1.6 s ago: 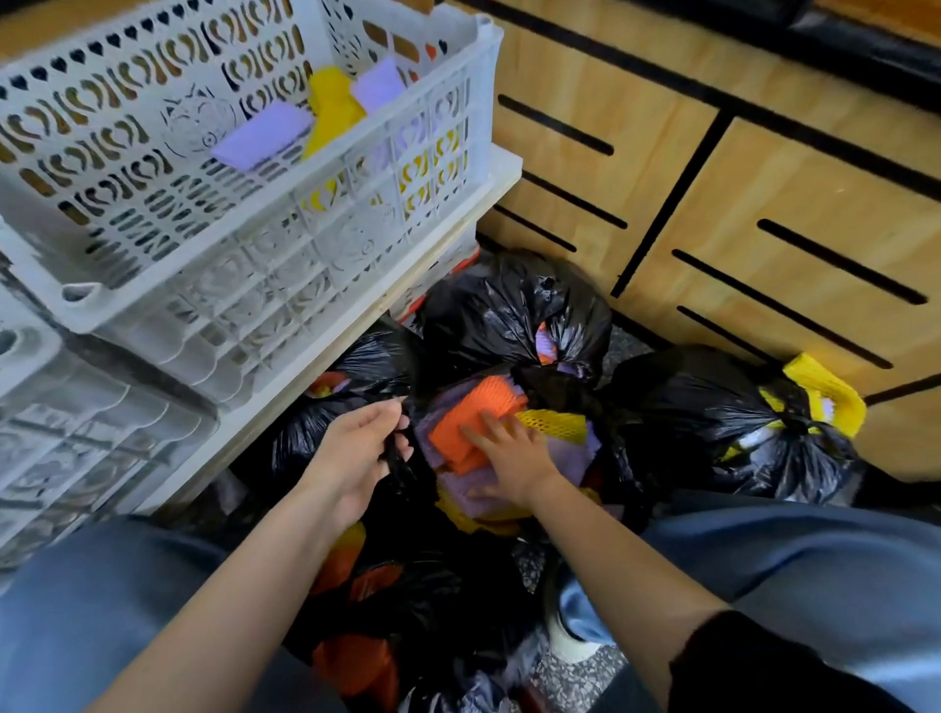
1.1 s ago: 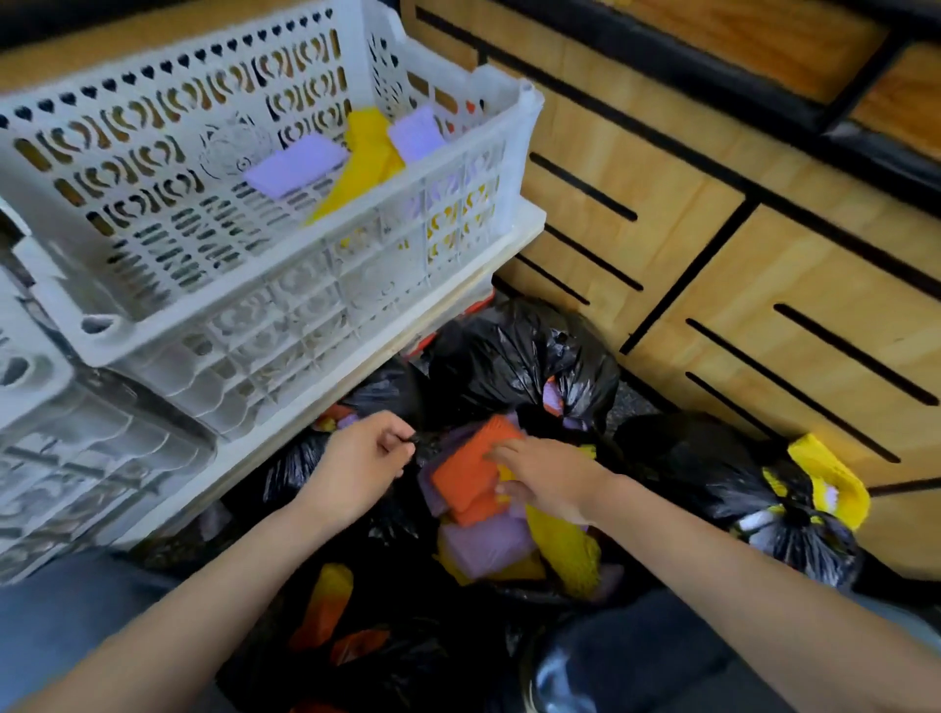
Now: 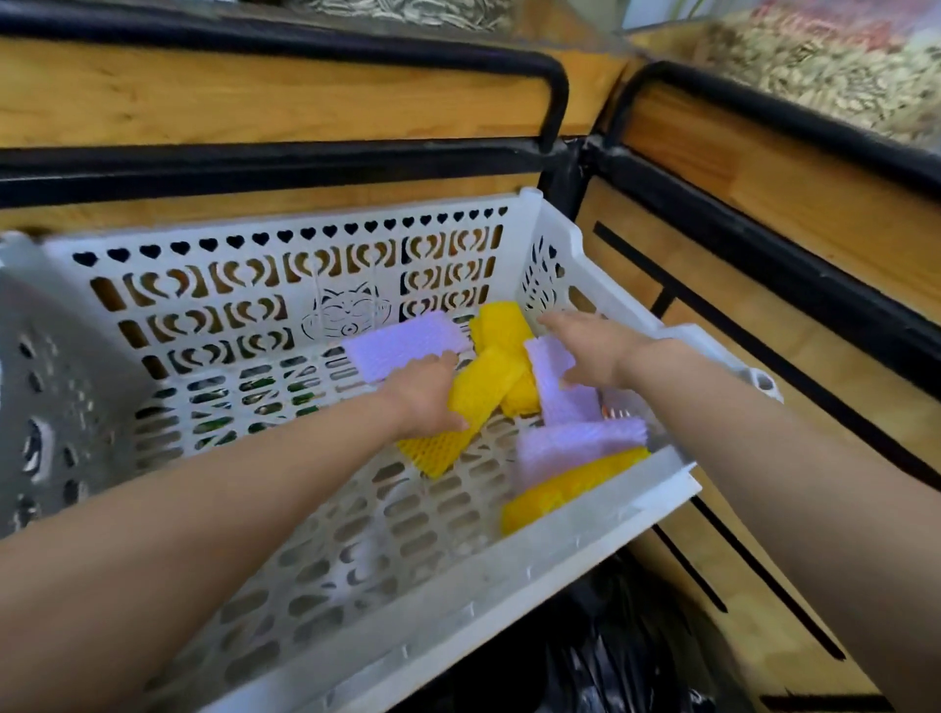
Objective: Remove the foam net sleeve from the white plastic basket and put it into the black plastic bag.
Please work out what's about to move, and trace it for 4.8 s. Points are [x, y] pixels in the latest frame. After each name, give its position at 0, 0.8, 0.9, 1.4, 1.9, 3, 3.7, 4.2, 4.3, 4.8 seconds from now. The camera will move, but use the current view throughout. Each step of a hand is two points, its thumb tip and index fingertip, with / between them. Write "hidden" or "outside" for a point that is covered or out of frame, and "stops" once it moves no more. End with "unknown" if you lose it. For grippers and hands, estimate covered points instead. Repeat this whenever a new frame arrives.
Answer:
purple foam net sleeve: [560, 382] [430, 308] [390, 312] [334, 291] [329, 295] hidden outside outside hidden hidden
yellow foam net sleeve: [463, 409] [366, 345] [345, 412] [295, 284] [296, 290] hidden outside outside outside hidden
yellow foam net sleeve: [504, 338] [504, 338] [504, 338] [483, 344] [466, 320] hidden hidden outside outside outside
left hand: [464, 423]/[453, 358] [380, 267]/[421, 298] [394, 271]/[418, 294] [332, 291]/[326, 281] [328, 284]/[325, 281] unknown
right hand: [561, 377]/[537, 317] [442, 247]/[438, 236] [401, 250]/[401, 233] [472, 345]/[519, 352] [466, 321]/[490, 321] unknown

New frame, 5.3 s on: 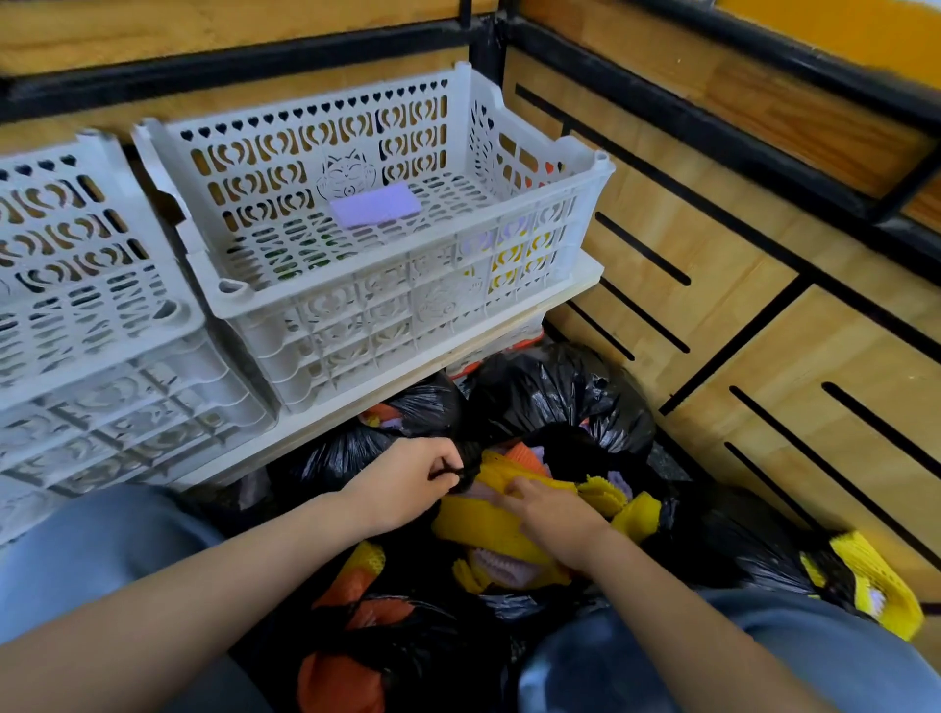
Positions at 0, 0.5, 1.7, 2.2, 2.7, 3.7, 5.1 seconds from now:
yellow foam net sleeve: [488, 525] [538, 528] stops
purple foam net sleeve: [373, 206] [373, 206] [410, 114] [503, 73] [486, 96] [763, 57] [588, 485]
purple foam net sleeve: [497, 235] hidden [462, 139] [512, 146] [504, 171] [665, 239] hidden
yellow foam net sleeve: [520, 262] [520, 262] [520, 262] [415, 266] [408, 271] [662, 113] [585, 450]
black plastic bag: [537, 541] [551, 486] [551, 486] [551, 486] [551, 486] [551, 486] [589, 544]
left hand: [459, 468]/[462, 470] [434, 233]/[437, 232] [411, 124]/[415, 122] [438, 181]/[452, 160] [401, 244]/[402, 231] [627, 156]/[679, 125] [565, 466]/[558, 478]
right hand: [529, 508]/[486, 482] [531, 233]/[514, 217] [464, 126]/[475, 132] [512, 88]/[512, 97] [494, 109]/[505, 123] [644, 143]/[682, 145] [649, 523]/[683, 499]

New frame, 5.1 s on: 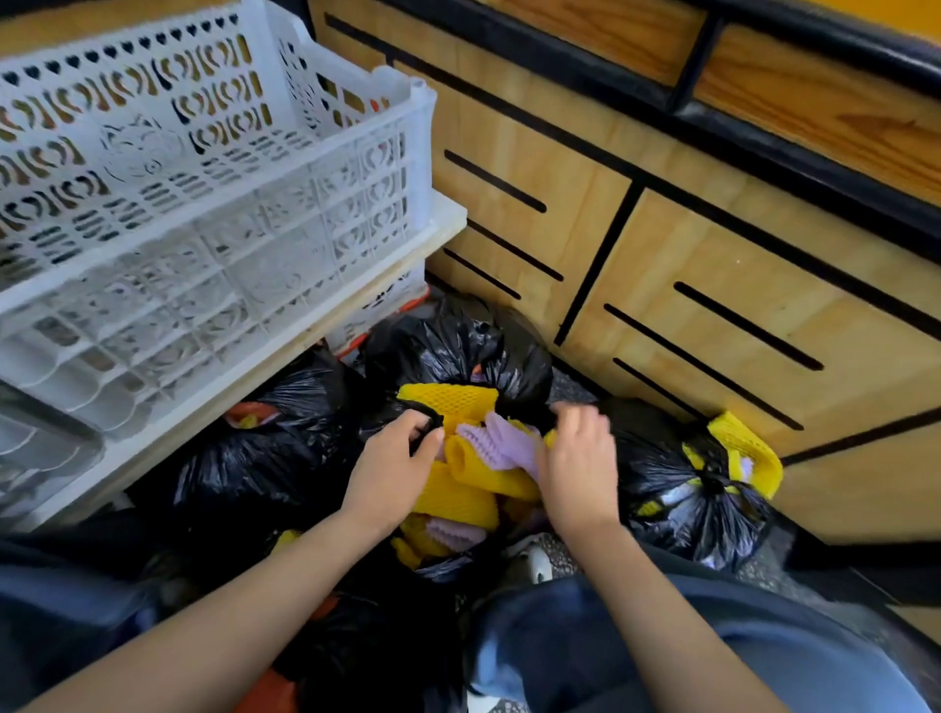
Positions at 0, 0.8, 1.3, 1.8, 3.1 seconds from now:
black plastic bag: [478, 492] [443, 499] [422, 503] stops
left hand: [439, 423]/[436, 436] [415, 461]/[412, 472] [359, 484]/[360, 480] [345, 439]/[356, 459] [343, 464]/[360, 457]
right hand: [540, 455]/[566, 425] [421, 465]/[401, 424] [395, 492]/[427, 506] [441, 433]/[445, 450] [441, 465]/[436, 464]

